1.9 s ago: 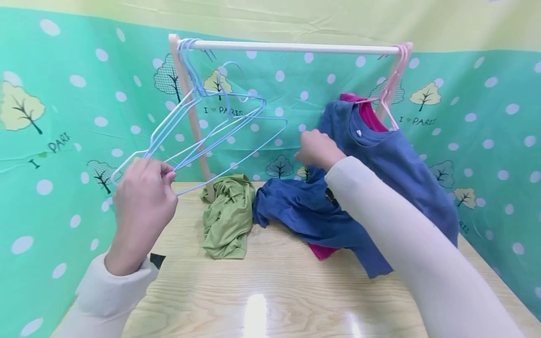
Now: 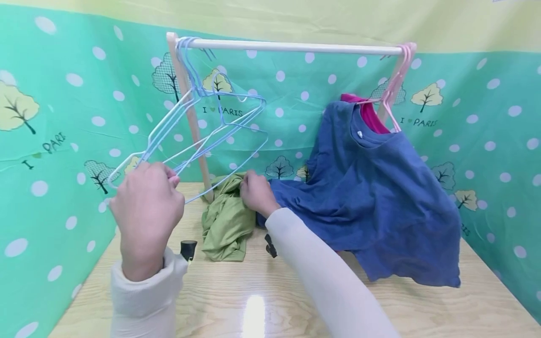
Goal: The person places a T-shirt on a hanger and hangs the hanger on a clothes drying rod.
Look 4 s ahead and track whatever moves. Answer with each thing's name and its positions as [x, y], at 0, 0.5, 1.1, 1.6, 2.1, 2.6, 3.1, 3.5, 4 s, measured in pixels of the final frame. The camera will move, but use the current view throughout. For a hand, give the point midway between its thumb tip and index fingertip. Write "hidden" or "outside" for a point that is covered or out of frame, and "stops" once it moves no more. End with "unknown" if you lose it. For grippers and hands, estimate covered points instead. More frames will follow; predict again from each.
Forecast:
light blue wire hanger: [216, 157] [226, 150] [239, 150] [250, 154] [251, 156] [249, 150] [246, 159] [245, 164] [248, 168]
olive green T-shirt: [228, 219] [243, 201] [250, 215] [250, 215] [251, 215] [253, 209] [255, 208] stops
left hand: [170, 182] [178, 179] [188, 178] [197, 178] [198, 178] [188, 178] [177, 185] [174, 189] [175, 192]
right hand: [239, 184] [271, 152] [277, 180] [288, 188] [285, 181] [292, 168] [306, 157] [308, 154] [310, 155]

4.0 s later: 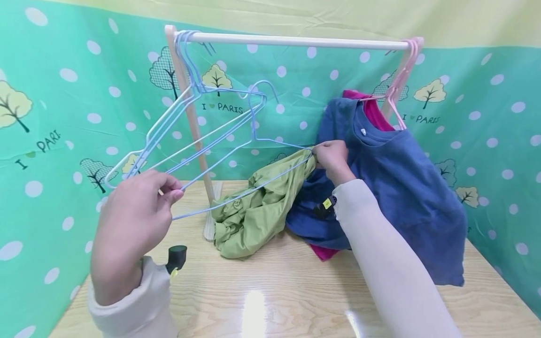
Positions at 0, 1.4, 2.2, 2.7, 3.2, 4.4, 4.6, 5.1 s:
light blue wire hanger: [250, 167] [264, 165] [261, 164] [258, 165] [256, 162] [274, 171] [276, 169] [277, 163]
left hand: [175, 192] [206, 191] [203, 188] [194, 189] [187, 187] [205, 185] [208, 174] [256, 186]
right hand: [312, 153] [298, 148] [299, 149] [298, 156] [299, 141] [285, 147] [289, 145] [296, 140]

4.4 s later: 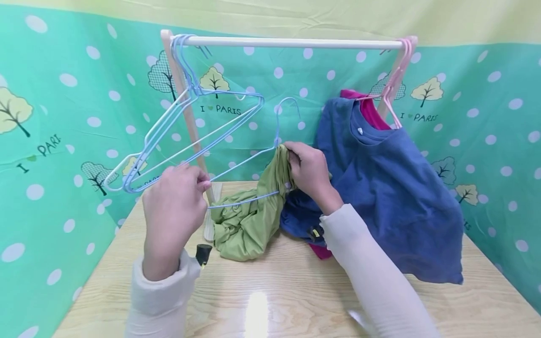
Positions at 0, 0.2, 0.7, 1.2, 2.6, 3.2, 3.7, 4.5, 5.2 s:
light blue wire hanger: [270, 171] [272, 169] [274, 163] [276, 154] [274, 151] [280, 144] [282, 145] [284, 141] [292, 154]
olive green T-shirt: [255, 211] [255, 210] [262, 206] [276, 183] [274, 183] [284, 175] [280, 182] [259, 185] [253, 188]
left hand: [203, 186] [205, 175] [252, 186] [285, 206] [256, 184] [276, 191] [267, 195] [221, 178] [204, 169]
right hand: [282, 148] [286, 145] [292, 141] [297, 133] [298, 133] [303, 127] [307, 128] [315, 134] [315, 149]

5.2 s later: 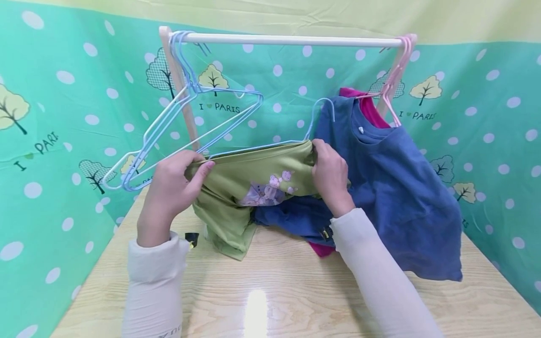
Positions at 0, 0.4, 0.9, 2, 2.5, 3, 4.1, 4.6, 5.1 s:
light blue wire hanger: [292, 152] [292, 158] [288, 164] [289, 166] [298, 160] [299, 164] [298, 165] [284, 172] [284, 171]
olive green T-shirt: [252, 186] [252, 190] [254, 195] [255, 194] [255, 189] [241, 190] [243, 203] [240, 205] [248, 207]
left hand: [204, 167] [209, 167] [225, 174] [217, 155] [196, 178] [154, 149] [201, 184] [189, 163] [209, 172]
right hand: [314, 148] [312, 152] [308, 156] [307, 161] [318, 157] [317, 160] [318, 157] [303, 164] [302, 163]

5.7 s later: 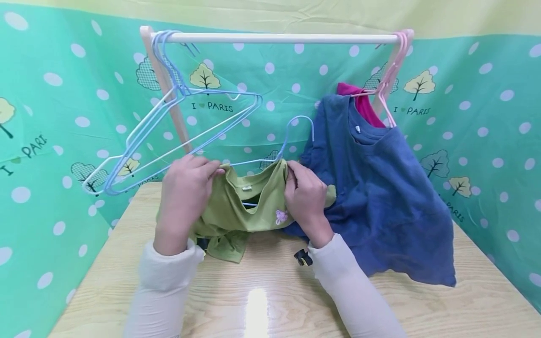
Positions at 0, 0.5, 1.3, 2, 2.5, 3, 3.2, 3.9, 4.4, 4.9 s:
light blue wire hanger: [270, 173] [259, 172] [232, 155] [224, 153] [252, 160] [271, 170] [271, 170] [273, 171] [272, 171] [264, 168]
olive green T-shirt: [243, 208] [237, 205] [226, 197] [227, 196] [235, 200] [240, 208] stops
left hand: [218, 168] [205, 165] [173, 156] [162, 158] [195, 161] [210, 172] [203, 174] [210, 178] [211, 178] [206, 173]
right hand: [285, 164] [283, 168] [294, 164] [307, 167] [291, 159] [286, 166] [287, 167] [290, 165] [287, 167] [281, 165]

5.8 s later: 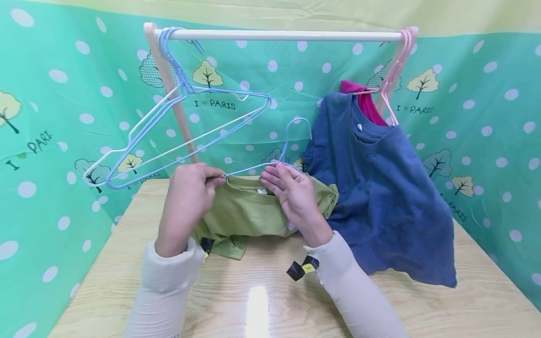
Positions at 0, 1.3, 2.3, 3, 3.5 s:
light blue wire hanger: [275, 169] [252, 148] [269, 107] [284, 75] hidden
olive green T-shirt: [247, 208] [239, 199] [246, 174] [248, 169] hidden
left hand: [220, 177] [199, 174] [191, 182] [192, 165] unknown
right hand: [271, 164] [250, 135] [268, 89] [282, 58] unknown

